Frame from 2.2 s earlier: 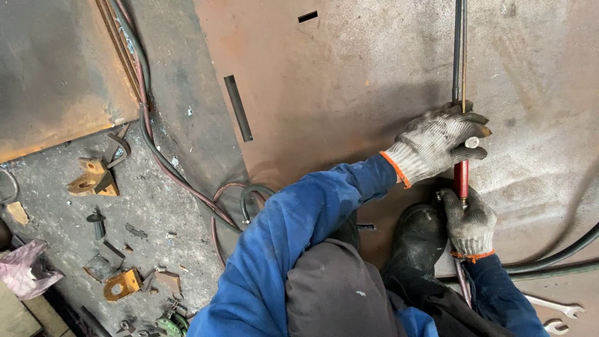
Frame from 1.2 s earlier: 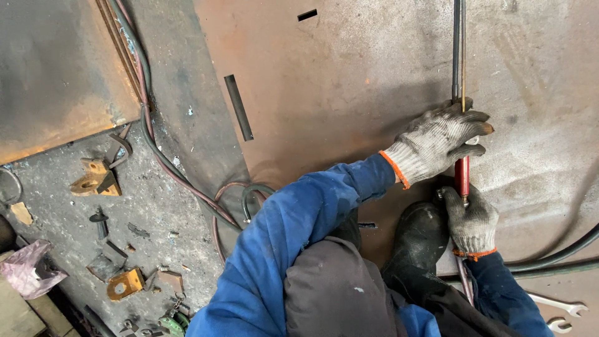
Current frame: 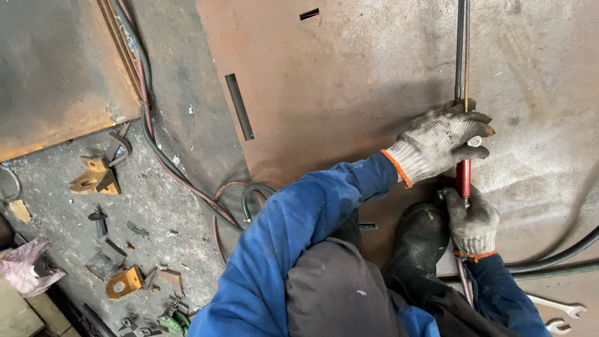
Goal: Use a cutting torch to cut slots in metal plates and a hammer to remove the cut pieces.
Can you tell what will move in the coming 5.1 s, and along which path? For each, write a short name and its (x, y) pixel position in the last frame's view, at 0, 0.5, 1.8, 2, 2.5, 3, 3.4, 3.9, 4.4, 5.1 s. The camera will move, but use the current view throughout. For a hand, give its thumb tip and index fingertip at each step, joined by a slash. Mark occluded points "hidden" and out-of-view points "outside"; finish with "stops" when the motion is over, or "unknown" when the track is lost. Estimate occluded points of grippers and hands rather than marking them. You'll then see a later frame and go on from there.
left hand: (485, 156)/(491, 138) (485, 155)/(490, 136) (485, 156)/(488, 133) (487, 157)/(488, 133) (488, 157)/(488, 132) (487, 157)/(485, 131) (486, 157)/(484, 132) (485, 158)/(482, 131) (485, 158)/(480, 131) (484, 159)/(477, 131)

